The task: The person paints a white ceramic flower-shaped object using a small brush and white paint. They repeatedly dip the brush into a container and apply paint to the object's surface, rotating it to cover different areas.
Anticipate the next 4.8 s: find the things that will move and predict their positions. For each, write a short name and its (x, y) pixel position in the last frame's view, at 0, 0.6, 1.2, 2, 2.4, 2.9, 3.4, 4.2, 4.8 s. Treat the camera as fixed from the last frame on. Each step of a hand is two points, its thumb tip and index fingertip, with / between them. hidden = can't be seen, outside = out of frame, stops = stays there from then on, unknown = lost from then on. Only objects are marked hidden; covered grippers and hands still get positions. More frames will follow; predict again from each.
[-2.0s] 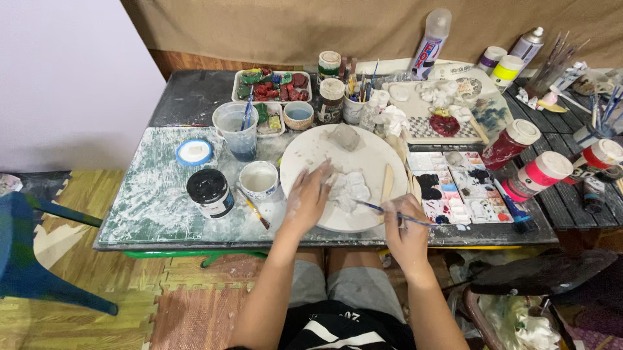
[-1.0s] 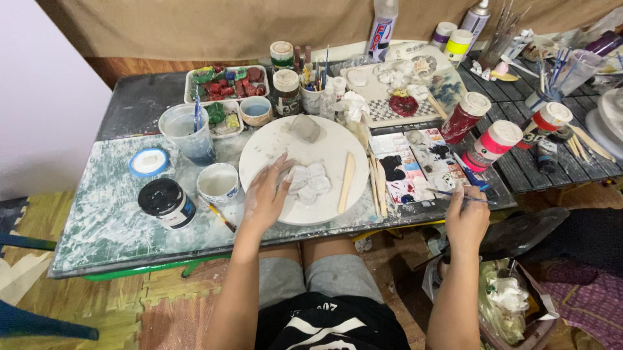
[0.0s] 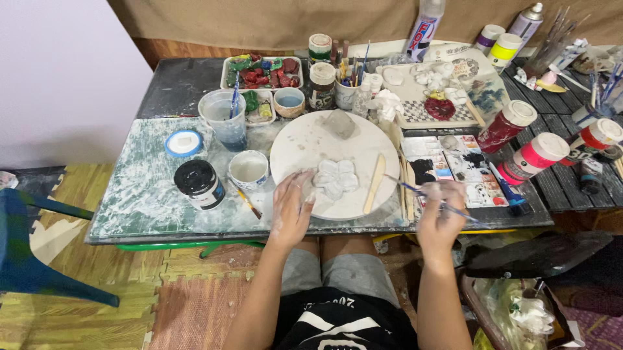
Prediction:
blue paintbrush: (438, 202) (386, 189) (392, 184) (387, 186) (358, 191) (368, 194) (377, 202) (386, 207) (388, 206)
left hand: (312, 196)/(309, 171) (321, 206)/(307, 170) (320, 208)/(306, 164) (325, 212)/(317, 156) (324, 210)/(318, 155) (324, 210)/(318, 156) stops
right hand: (435, 189)/(428, 194) (374, 187)/(374, 184) (388, 178)/(384, 181) (378, 179)/(375, 177) (346, 188)/(348, 187) (362, 194)/(355, 189) (373, 197)/(366, 199) (388, 204)/(386, 203) (388, 206)/(385, 201)

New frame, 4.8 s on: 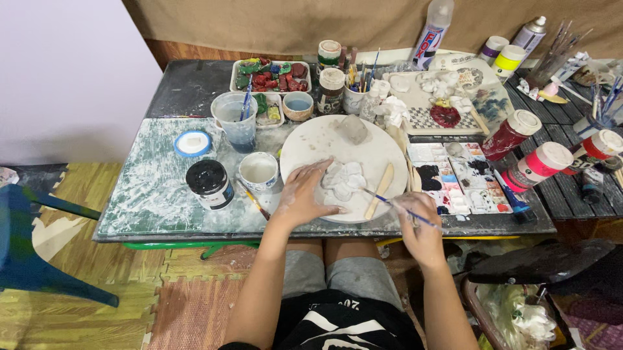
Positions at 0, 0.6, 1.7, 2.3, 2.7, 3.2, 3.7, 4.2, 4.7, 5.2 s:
blue paintbrush: (399, 207) (367, 169) (385, 172) (397, 172) (390, 172) (401, 184) (391, 177) (397, 198) (400, 186) (416, 196)
left hand: (340, 212)/(330, 159) (339, 212)/(311, 146) (338, 214)/(320, 151) (338, 216)/(323, 153) (340, 213)/(322, 151) (339, 213)/(321, 151) (340, 215)/(323, 155) (338, 213)/(321, 154) (338, 213)/(321, 154) (338, 213)/(324, 159)
right hand: (400, 207)/(396, 203) (359, 167)/(361, 172) (375, 167)/(378, 169) (385, 166)/(385, 172) (382, 169)/(385, 172) (392, 177)/(390, 179) (384, 175)/(385, 174) (393, 189)/(390, 188) (403, 175)/(395, 188) (414, 185)/(404, 195)

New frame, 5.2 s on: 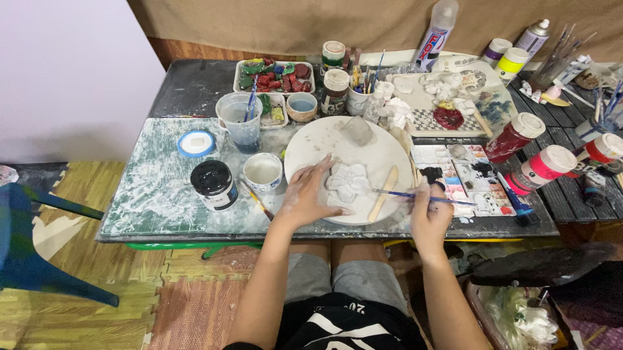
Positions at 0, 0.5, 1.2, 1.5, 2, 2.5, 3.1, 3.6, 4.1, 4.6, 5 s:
blue paintbrush: (422, 197) (405, 204) (385, 200) (384, 196) (392, 194) (397, 210) (398, 208) (402, 207) (410, 201) (416, 194) (420, 194)
right hand: (421, 186)/(410, 196) (405, 195)/(399, 198) (377, 198)/(377, 197) (376, 193)/(379, 191) (380, 186)/(382, 189) (390, 200)/(390, 205) (394, 199)/(389, 205) (396, 201)/(395, 200) (402, 202)/(404, 195) (414, 194)/(413, 190) (421, 193)/(416, 189)

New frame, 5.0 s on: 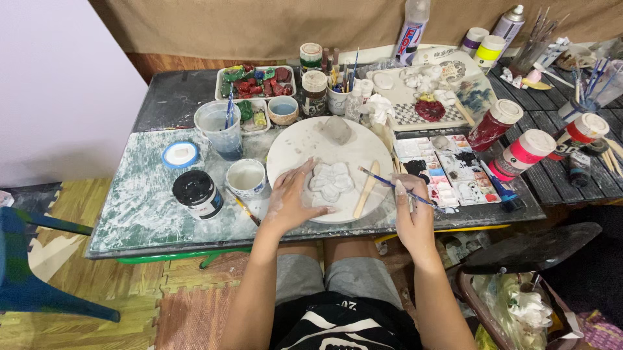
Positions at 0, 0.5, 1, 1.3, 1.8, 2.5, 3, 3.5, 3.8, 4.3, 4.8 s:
blue paintbrush: (399, 189) (390, 200) (391, 200) (386, 194) (395, 185) (398, 175) (396, 182) (378, 186) (370, 189) (373, 191) (387, 201)
right hand: (400, 187)/(395, 184) (386, 198)/(384, 193) (389, 195)/(386, 196) (379, 194)/(376, 186) (391, 181)/(385, 179) (395, 169)/(386, 170) (394, 175)/(386, 176) (374, 185)/(371, 176) (367, 190)/(362, 177) (371, 191)/(364, 184) (385, 198)/(380, 197)

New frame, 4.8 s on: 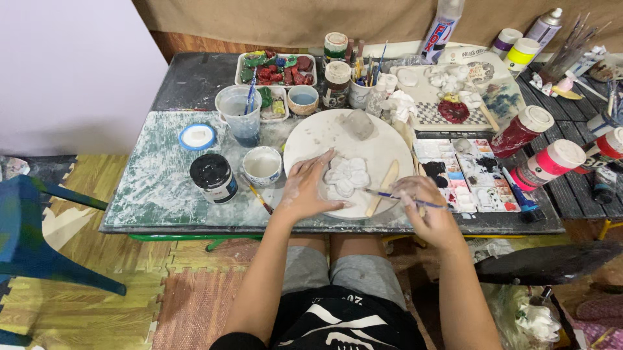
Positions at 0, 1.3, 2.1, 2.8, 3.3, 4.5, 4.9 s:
blue paintbrush: (404, 198) (396, 190) (392, 174) (389, 161) (412, 156) (502, 226) (539, 249)
white ceramic flower: (347, 175) (348, 176) (351, 178) (352, 171) (371, 167) (508, 184) (510, 192)
left hand: (344, 210)/(332, 151) (321, 191)/(310, 147) (349, 206)/(342, 151) (347, 201)/(337, 142) (351, 155)/(368, 159) (482, 165)/(489, 159) (493, 172)/(500, 170)
right hand: (403, 195)/(397, 194) (399, 189)/(396, 187) (373, 201)/(390, 183) (365, 194)/(380, 169) (381, 184)/(400, 165) (486, 212)/(486, 206) (538, 224)/(517, 221)

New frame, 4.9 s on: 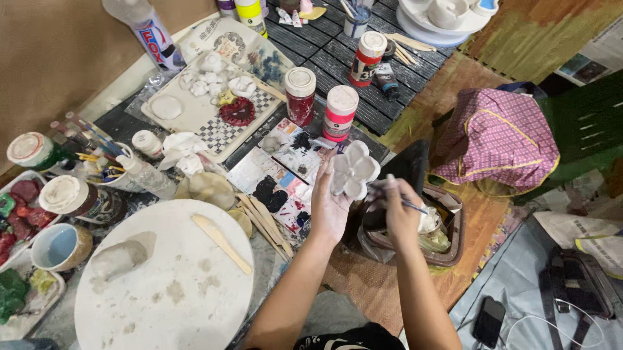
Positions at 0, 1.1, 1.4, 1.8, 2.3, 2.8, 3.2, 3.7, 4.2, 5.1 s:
blue paintbrush: (404, 202) (424, 161) (415, 161) (415, 157) (426, 212) (389, 223) (376, 234) (362, 236) (390, 180) (340, 182)
white ceramic flower: (353, 170) (388, 171) (380, 174) (371, 173) (361, 174) (349, 177) (333, 180) (309, 180) (251, 197) (215, 221)
left hand: (327, 169)/(333, 152) (376, 173)/(379, 158) (370, 176)/(382, 165) (350, 169)/(382, 166) (336, 163)/(372, 157) (321, 165)/(367, 160) (304, 173)/(347, 164) (277, 178)/(319, 160) (211, 209)/(257, 173) (176, 237)/(218, 195)
right hand: (391, 181)/(376, 185) (379, 191)/(413, 174) (367, 195)/(403, 175) (370, 197)/(395, 167) (411, 200)/(409, 199) (379, 222)/(382, 215) (369, 235)/(364, 226) (352, 237)/(349, 230) (379, 174)/(380, 175) (334, 180)/(335, 178)

